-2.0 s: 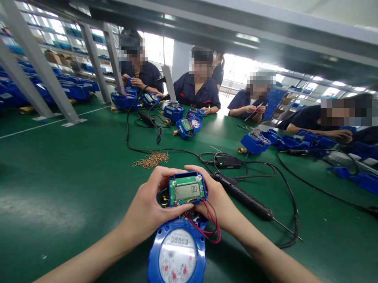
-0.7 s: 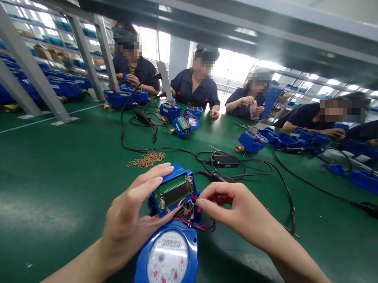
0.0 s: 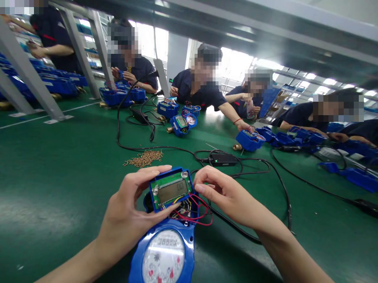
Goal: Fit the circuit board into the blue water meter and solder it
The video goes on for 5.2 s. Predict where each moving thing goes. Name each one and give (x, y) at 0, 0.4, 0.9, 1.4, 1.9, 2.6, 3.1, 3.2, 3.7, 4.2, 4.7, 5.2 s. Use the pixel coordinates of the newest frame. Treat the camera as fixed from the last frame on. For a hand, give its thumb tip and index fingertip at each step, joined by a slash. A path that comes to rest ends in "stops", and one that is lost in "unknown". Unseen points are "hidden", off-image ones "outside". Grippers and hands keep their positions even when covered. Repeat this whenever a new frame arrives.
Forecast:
green circuit board with LCD in blue tray: (172, 190) (171, 191) (170, 192) (167, 189) (167, 190) (167, 186) (168, 186) (168, 187) (167, 184) stops
left hand: (176, 203)/(161, 173) (174, 204)/(159, 175) (175, 203)/(158, 174) (173, 199)/(155, 172) (174, 200)/(156, 171) (175, 197)/(157, 171) stops
right hand: (194, 185)/(196, 192) (193, 190)/(200, 193) (193, 185)/(194, 188) (194, 181)/(193, 185) (187, 202)/(187, 201) (185, 195)/(188, 194) (194, 191)/(190, 195) (192, 190)/(193, 190) (193, 192)/(190, 183) (190, 187)/(188, 181) (185, 194)/(182, 193) (189, 202)/(184, 188)

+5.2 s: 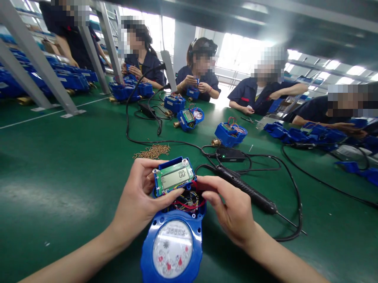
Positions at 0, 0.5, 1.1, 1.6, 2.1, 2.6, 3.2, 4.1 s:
green circuit board with LCD in blue tray: (174, 178) (175, 180) (178, 183) (179, 185) (175, 199) (179, 195) (184, 190) (183, 190)
blue water meter: (174, 228) (174, 228) (174, 228) (178, 228) (177, 226) (177, 222) (179, 220) (183, 225)
left hand: (182, 187)/(164, 167) (182, 190)/(164, 167) (186, 194)/(169, 168) (185, 201)/(169, 168) (173, 216)/(166, 173) (182, 211)/(173, 174) (186, 206)/(178, 175) (190, 204)/(176, 179)
right hand: (197, 195)/(193, 181) (197, 199)/(191, 200) (196, 201)/(190, 202) (201, 205)/(192, 206) (203, 211)/(193, 222) (201, 212)/(191, 222) (201, 204)/(191, 215) (210, 203)/(209, 221)

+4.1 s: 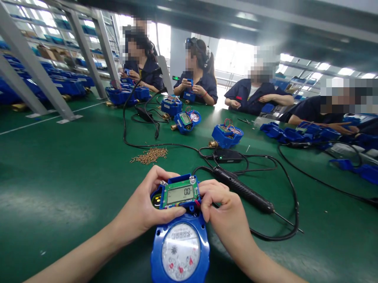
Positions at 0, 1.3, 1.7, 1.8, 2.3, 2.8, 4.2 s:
right hand: (207, 205)/(205, 223) (197, 188)/(191, 179) (206, 192)/(198, 181) (203, 194)/(200, 188) (208, 197)/(199, 197) (216, 205)/(206, 193) (207, 225)/(198, 195)

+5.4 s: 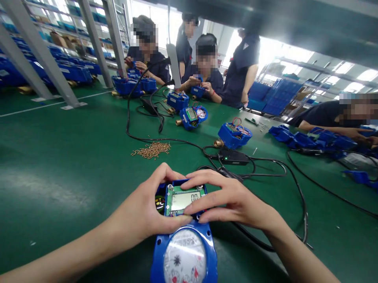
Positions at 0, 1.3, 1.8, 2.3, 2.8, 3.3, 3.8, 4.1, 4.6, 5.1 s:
blue water meter: (185, 234) (185, 233) (188, 231) (186, 232) (187, 227) (187, 228) (187, 230) (188, 230) (180, 230) (181, 228)
left hand: (190, 214)/(182, 184) (175, 220)/(186, 182) (169, 220)/(183, 181) (179, 220)/(192, 179) (183, 217)/(194, 182) (187, 212)/(189, 186) (184, 222)/(190, 183) (183, 219)/(188, 181) (169, 227)/(187, 179) (174, 218)/(187, 180)
right hand: (202, 226)/(188, 213) (204, 225)/(188, 214) (206, 219)/(191, 214) (205, 216)/(191, 214) (205, 221)/(191, 214) (206, 224)/(191, 215) (204, 220)/(190, 215) (203, 219)/(189, 214) (199, 220)/(184, 214) (200, 221)/(186, 217)

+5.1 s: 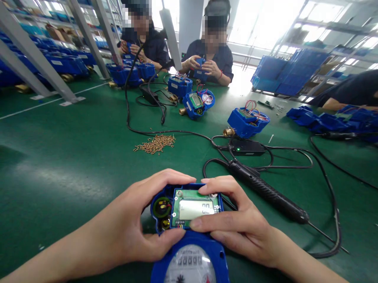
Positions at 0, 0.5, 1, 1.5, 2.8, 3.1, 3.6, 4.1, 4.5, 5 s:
blue water meter: (190, 246) (187, 245) (182, 249) (183, 247) (188, 249) (185, 253) (185, 257) (185, 253) stops
left hand: (181, 229)/(194, 183) (178, 231)/(200, 191) (175, 233)/(201, 187) (185, 236)/(201, 190) (191, 220)/(199, 183) (190, 225)/(196, 185) (194, 235)/(197, 183) (193, 229)/(186, 189) (191, 234)/(187, 187) (190, 246)/(194, 191)
right hand: (214, 238)/(195, 230) (211, 236)/(192, 228) (210, 228)/(189, 223) (208, 233)/(190, 226) (221, 217)/(209, 188) (221, 217)/(206, 182) (260, 257)/(250, 249) (203, 227)/(208, 177) (205, 229)/(201, 182) (211, 229)/(202, 184)

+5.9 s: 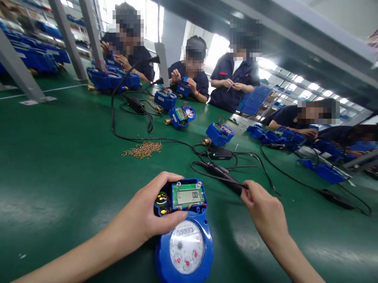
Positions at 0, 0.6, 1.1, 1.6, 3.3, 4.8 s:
blue water meter: (185, 226) (186, 222) (187, 221) (185, 221) (185, 219) (185, 226)
black corded soldering tool: (236, 185) (230, 180) (230, 179) (265, 125) (256, 119) (288, 137)
right hand: (242, 189)/(241, 185) (230, 187)/(223, 176) (222, 179)/(219, 167) (264, 104)/(267, 106) (303, 42)/(283, 82) unknown

